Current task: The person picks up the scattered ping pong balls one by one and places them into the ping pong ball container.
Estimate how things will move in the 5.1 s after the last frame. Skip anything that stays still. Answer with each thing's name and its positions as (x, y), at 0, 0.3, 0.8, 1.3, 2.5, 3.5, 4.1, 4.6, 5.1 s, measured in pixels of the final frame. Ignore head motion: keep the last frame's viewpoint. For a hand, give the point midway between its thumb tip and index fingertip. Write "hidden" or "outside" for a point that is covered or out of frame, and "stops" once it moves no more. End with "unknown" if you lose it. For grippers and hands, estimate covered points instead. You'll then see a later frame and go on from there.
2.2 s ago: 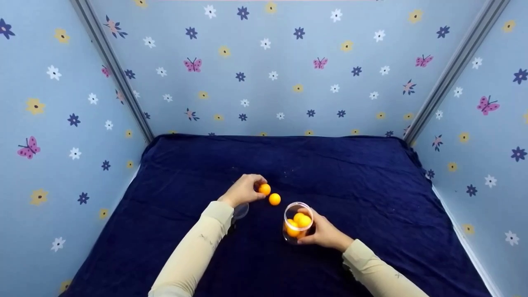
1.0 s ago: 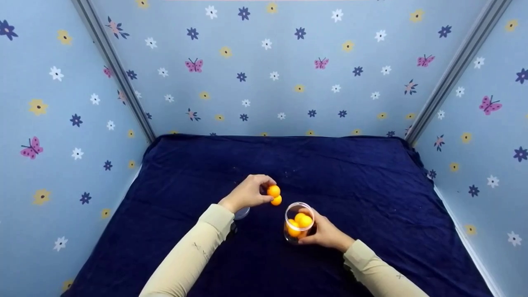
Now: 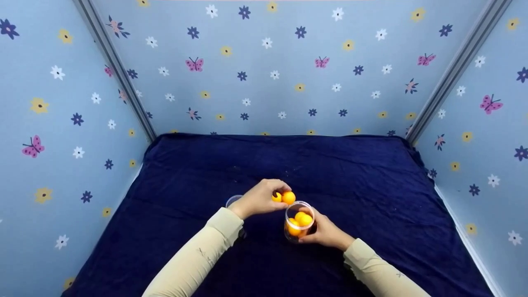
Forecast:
orange ping pong ball: (289, 197) (291, 200) (294, 204) (296, 207) (293, 214) stops
left hand: (284, 196) (286, 198) (290, 203) (291, 205) (277, 189) (271, 189) (270, 190) (271, 191) (273, 193)

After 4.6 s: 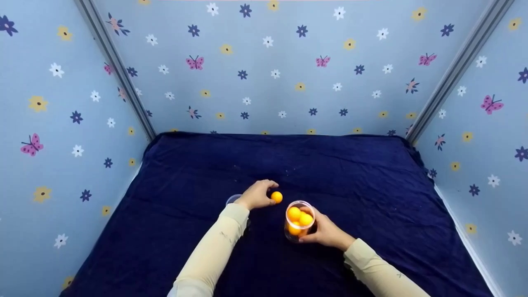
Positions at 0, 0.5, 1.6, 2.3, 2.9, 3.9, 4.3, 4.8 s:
orange ping pong ball: (276, 197) (276, 197) (277, 190) (279, 184) (283, 186) (293, 199) (295, 207) (297, 213)
left hand: (271, 190) (273, 193) (273, 187) (276, 182) (280, 183) (288, 196) (290, 204) (290, 210)

